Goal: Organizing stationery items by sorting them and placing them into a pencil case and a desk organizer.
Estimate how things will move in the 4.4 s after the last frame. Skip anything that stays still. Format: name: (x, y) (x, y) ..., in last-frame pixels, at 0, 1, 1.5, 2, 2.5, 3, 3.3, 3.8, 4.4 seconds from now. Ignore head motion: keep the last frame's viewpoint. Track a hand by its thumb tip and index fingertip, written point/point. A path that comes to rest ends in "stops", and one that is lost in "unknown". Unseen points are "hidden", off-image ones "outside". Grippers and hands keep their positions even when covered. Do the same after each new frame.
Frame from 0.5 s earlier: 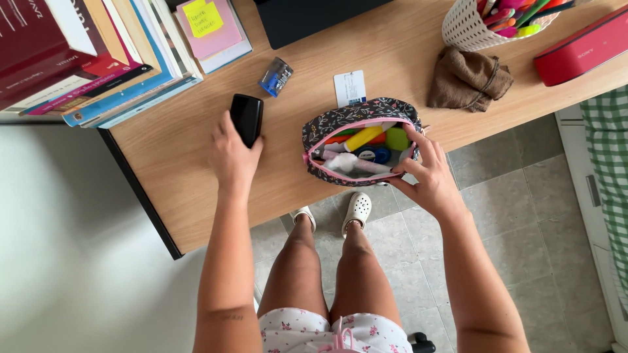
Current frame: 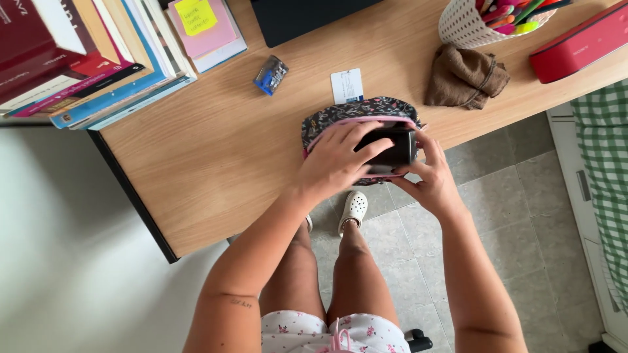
white and blue card: (347, 86) (347, 86) (339, 97) (314, 102) (357, 151) (344, 160) (344, 160) hidden hidden
floral pencil case with pink zipper: (360, 137) (364, 138) (367, 144) (367, 144) (369, 142) (366, 142) (371, 154) (358, 147) (365, 128)
left hand: (370, 159)/(388, 136) (395, 166)/(402, 157) (332, 109)/(344, 83) (304, 120)/(311, 85) (343, 146)/(347, 141) (399, 189)/(406, 167) (416, 171)/(427, 166) (373, 156)/(371, 163) (280, 120)/(275, 123)
right hand: (387, 176)/(396, 169) (389, 181)/(400, 179) (370, 176)/(376, 173) (370, 177)/(373, 170) (373, 177)/(378, 167) (430, 154)/(432, 160) (414, 183)/(430, 162) (407, 163)/(409, 155) (431, 140)/(445, 118)

